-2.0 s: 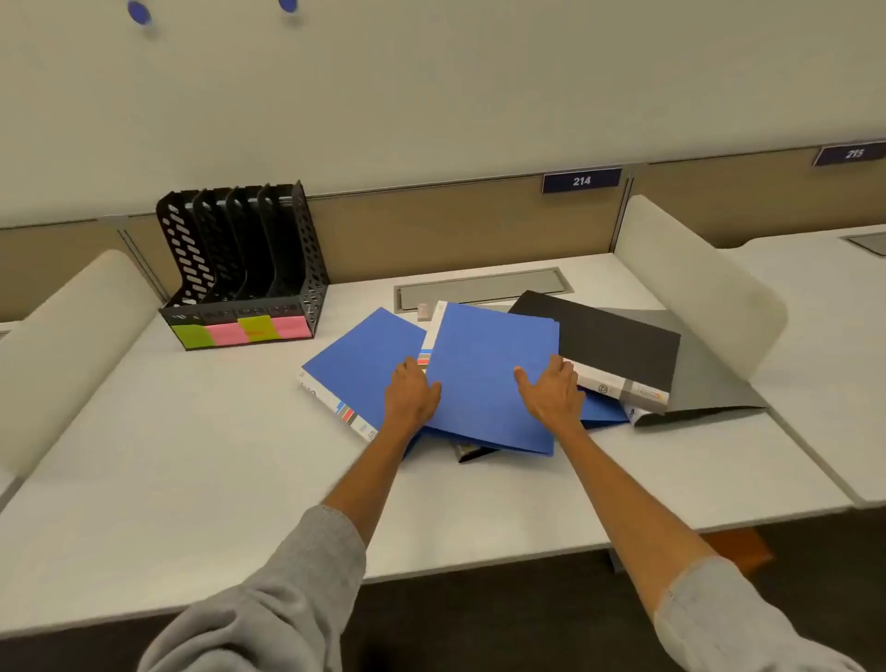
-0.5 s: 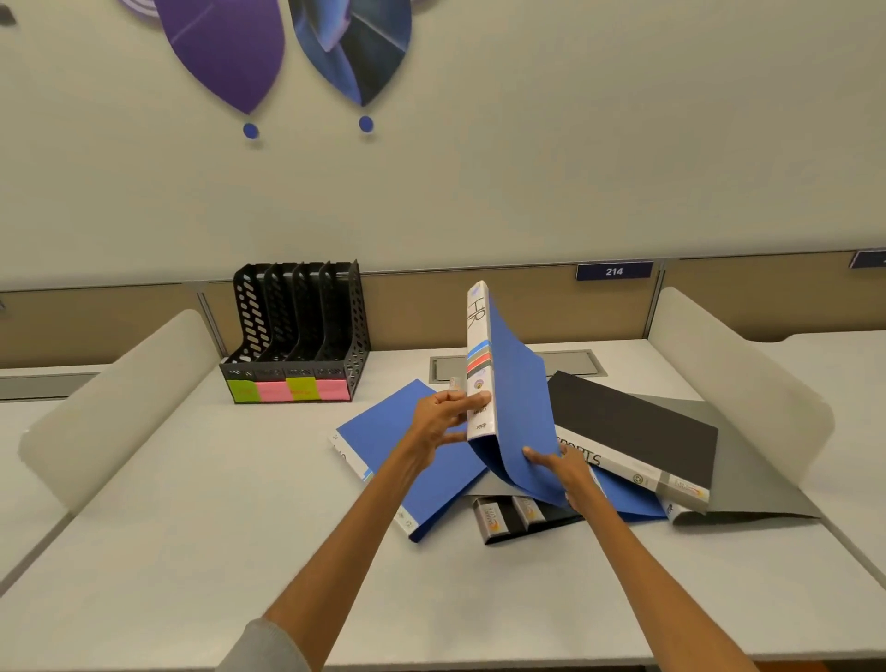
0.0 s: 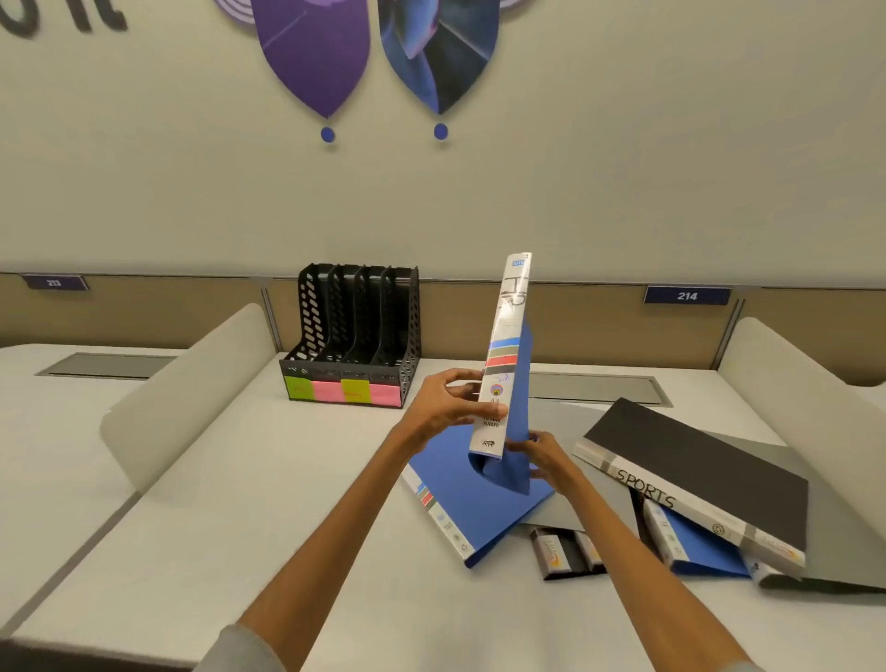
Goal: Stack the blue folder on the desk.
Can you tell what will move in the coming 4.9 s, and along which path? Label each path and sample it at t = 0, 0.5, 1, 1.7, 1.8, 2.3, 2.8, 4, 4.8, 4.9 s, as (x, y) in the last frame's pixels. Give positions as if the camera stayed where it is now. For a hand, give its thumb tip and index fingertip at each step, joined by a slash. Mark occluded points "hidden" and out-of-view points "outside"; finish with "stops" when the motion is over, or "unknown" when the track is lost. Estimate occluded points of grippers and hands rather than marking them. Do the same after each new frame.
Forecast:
blue HR folder: (508, 377) (414, 366) (311, 418) (245, 463) (242, 462) (228, 457) stops
blue HR folder: (471, 496) (471, 496) (471, 496) (471, 496) (471, 496) (471, 496) (471, 496) (471, 496) (466, 469) (466, 469)
left hand: (499, 405)/(485, 380) (387, 383)/(385, 367) (240, 425)/(252, 424) (172, 492)/(162, 481) (170, 496)/(156, 481) (157, 491)/(142, 477) (148, 488)/(144, 477) (366, 476)/(374, 454) (438, 498)/(415, 498) (453, 501)/(423, 499)
right hand: (499, 443)/(511, 439) (419, 422)/(437, 424) (340, 453)/(355, 450) (276, 488)/(301, 479) (272, 487)/(297, 479) (240, 498)/(283, 478) (236, 493)/(274, 472) (449, 453)/(472, 438) (512, 471)/(542, 448) (511, 474)/(543, 449)

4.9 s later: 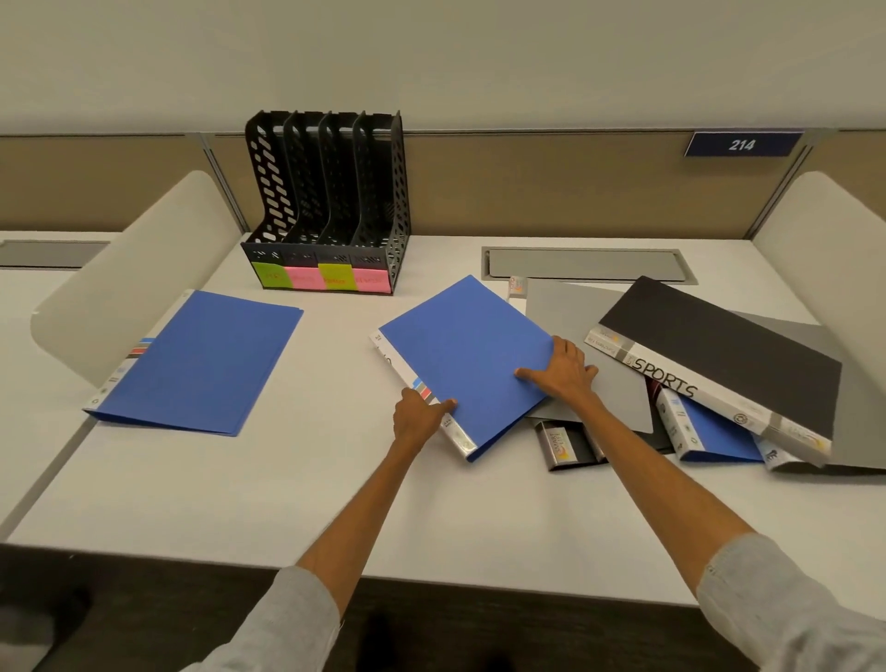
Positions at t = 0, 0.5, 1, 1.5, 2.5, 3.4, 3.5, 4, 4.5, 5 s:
blue HR folder: (468, 363) (486, 368) (499, 348) (499, 353) (556, 260) (570, 210) (565, 213) (553, 218) (451, 242) (320, 309)
left hand: (455, 399)/(422, 397) (454, 401)/(432, 399) (474, 352)/(459, 356) (451, 403)/(436, 403) (542, 308)/(521, 292) (576, 304)/(538, 278) (572, 305)/(533, 280) (557, 308)/(518, 283) (400, 289)/(389, 274) (215, 332)/(219, 327)
right hand: (519, 369)/(555, 340) (521, 392)/(566, 363) (531, 378)/(569, 354) (538, 379)/(570, 362) (566, 333)/(582, 328) (564, 271)/(573, 251) (561, 265)/(571, 249) (543, 271)/(557, 259) (479, 303)/(495, 288) (335, 351)/(354, 339)

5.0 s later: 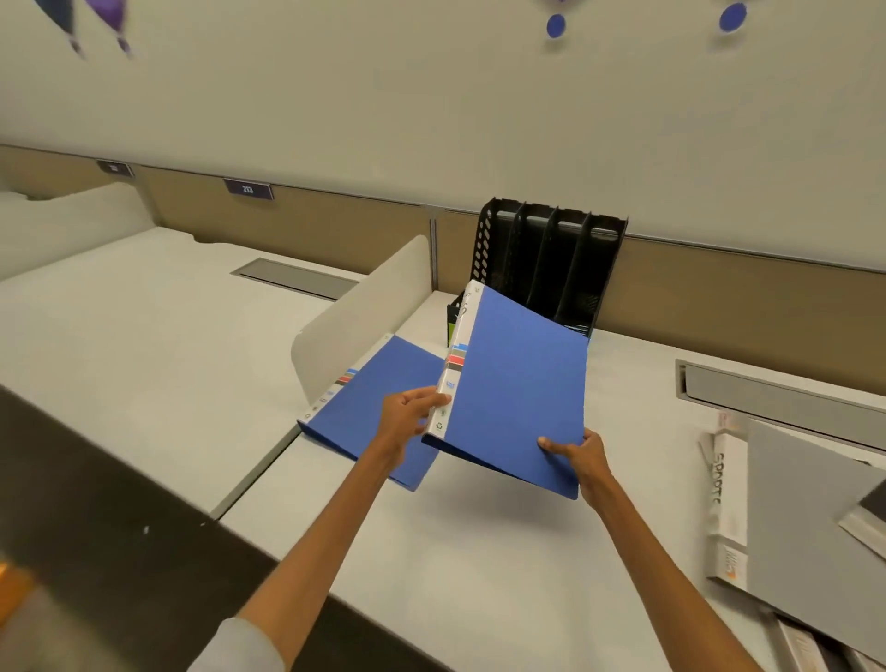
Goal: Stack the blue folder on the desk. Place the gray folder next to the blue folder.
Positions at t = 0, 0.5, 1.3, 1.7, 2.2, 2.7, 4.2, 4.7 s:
blue HR folder: (512, 388) (412, 398) (397, 398) (386, 398) stops
gray SPORTS folder: (803, 520) (803, 520) (803, 520) (803, 520) (803, 520) (773, 527) (820, 378) (825, 385)
left hand: (446, 397)/(446, 392) (339, 400)/(339, 384) (335, 395)/(339, 375) (429, 403)/(434, 392) (623, 458)/(619, 446) (761, 544)/(715, 508) outside/(859, 406) outside/(862, 418)
right hand: (537, 442)/(551, 433) (418, 435)/(451, 432) (408, 434)/(443, 427) (496, 435)/(524, 433) (723, 482)/(750, 483) (870, 584)/outside (832, 443)/(815, 434) (832, 447)/(815, 436)

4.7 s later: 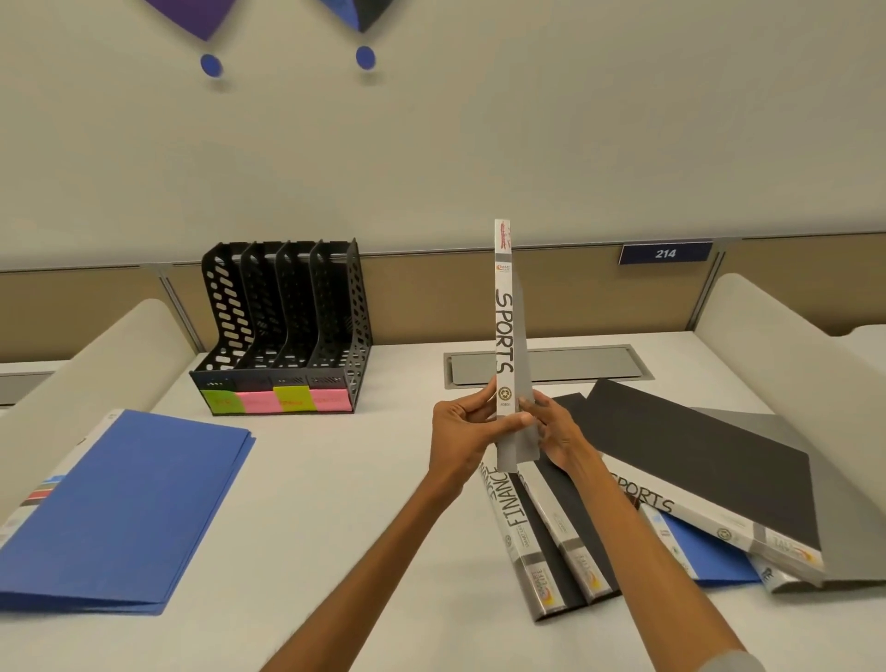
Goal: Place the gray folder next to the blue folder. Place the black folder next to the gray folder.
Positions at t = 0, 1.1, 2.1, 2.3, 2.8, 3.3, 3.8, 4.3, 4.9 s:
gray SPORTS folder: (512, 349) (342, 472) (309, 497) (306, 499) (289, 500) stops
black SPORTS folder: (699, 471) (699, 471) (699, 471) (699, 471) (699, 471) (699, 471) (699, 471) (667, 460) (621, 424)
left hand: (523, 414)/(503, 379) (241, 517)/(237, 508) (206, 539)/(202, 518) (208, 530)/(202, 502) (315, 504)/(313, 485) (468, 495)/(458, 479) (583, 475)/(570, 480) (594, 461)/(580, 467) (619, 422)/(593, 412)
right hand: (518, 401)/(514, 394) (343, 500)/(389, 487) (303, 531)/(342, 505) (306, 524)/(343, 503) (386, 491)/(411, 475) (558, 477)/(580, 467) (709, 487)/(734, 483) (743, 519)/(800, 523) (702, 474)/(733, 492)

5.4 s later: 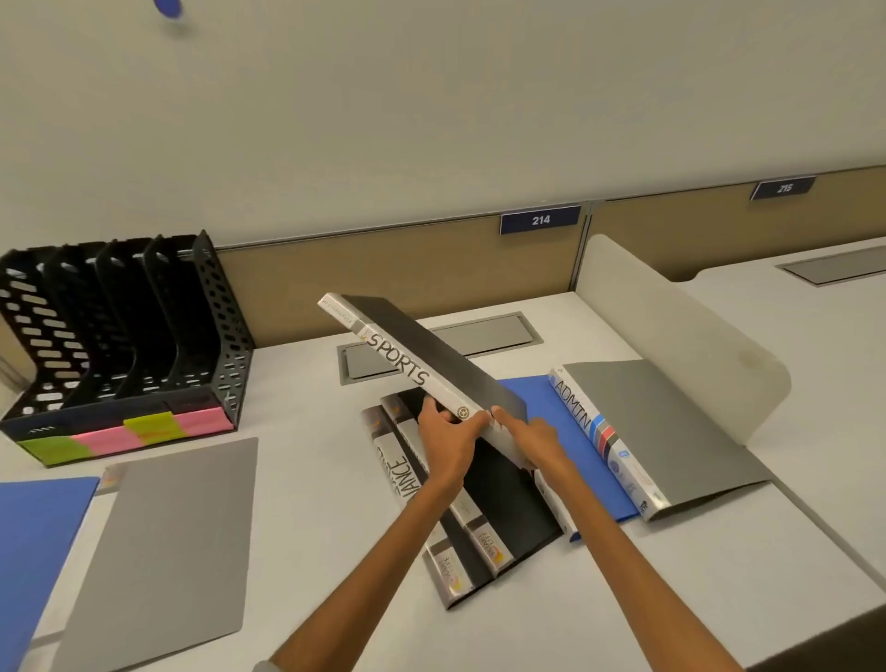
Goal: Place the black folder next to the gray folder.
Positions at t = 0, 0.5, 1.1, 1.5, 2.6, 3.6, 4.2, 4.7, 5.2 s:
black SPORTS folder: (429, 369) (369, 354) (283, 353) (231, 369) (140, 533) (144, 558) (139, 565) (132, 568) (126, 572)
left hand: (487, 412)/(455, 390) (380, 423)/(357, 389) (245, 456)/(214, 403) (179, 488)/(133, 424) (37, 605)/(32, 573) (56, 624)/(29, 613) (47, 640)/(13, 624) (46, 643)/(5, 628) (99, 589)/(71, 563)
right hand: (494, 408)/(523, 422) (397, 414)/(445, 378) (302, 407)/(353, 349) (240, 428)/(292, 368) (186, 548)/(241, 520) (169, 591)/(236, 535) (174, 574)/(237, 530) (180, 581)/(238, 536) (247, 541)/(288, 512)

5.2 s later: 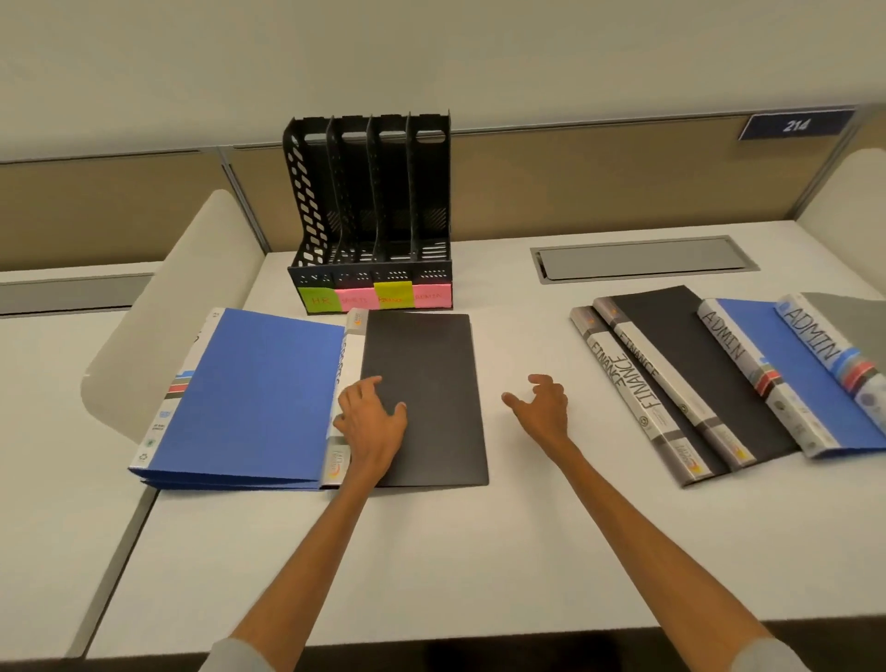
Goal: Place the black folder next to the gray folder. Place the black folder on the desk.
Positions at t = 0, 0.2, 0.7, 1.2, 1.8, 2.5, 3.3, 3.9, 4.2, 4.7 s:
black FINANCE folder: (644, 394) (644, 394) (644, 394) (663, 369) (716, 287) (760, 233) (631, 316) (540, 369) (532, 375) (529, 375)
black FINANCE folder: (689, 374) (689, 374) (689, 374) (696, 360) (715, 327) (713, 349) stops
left hand: (402, 404)/(378, 381) (465, 393)/(450, 374) (645, 393)/(604, 392) (680, 380)/(648, 378) (718, 293)/(677, 278) (819, 257)/(787, 227) (616, 317)/(583, 296) (489, 384)/(482, 371) (475, 387)/(465, 374) (514, 364)/(501, 352)
right hand: (504, 394)/(530, 380) (571, 381)/(587, 369) (679, 390)/(691, 376) (692, 369)/(702, 359) (713, 324)/(716, 322) (737, 267)/(696, 277) (643, 331)/(651, 342) (573, 383)/(599, 379) (556, 398)/(596, 383) (580, 382)/(604, 369)

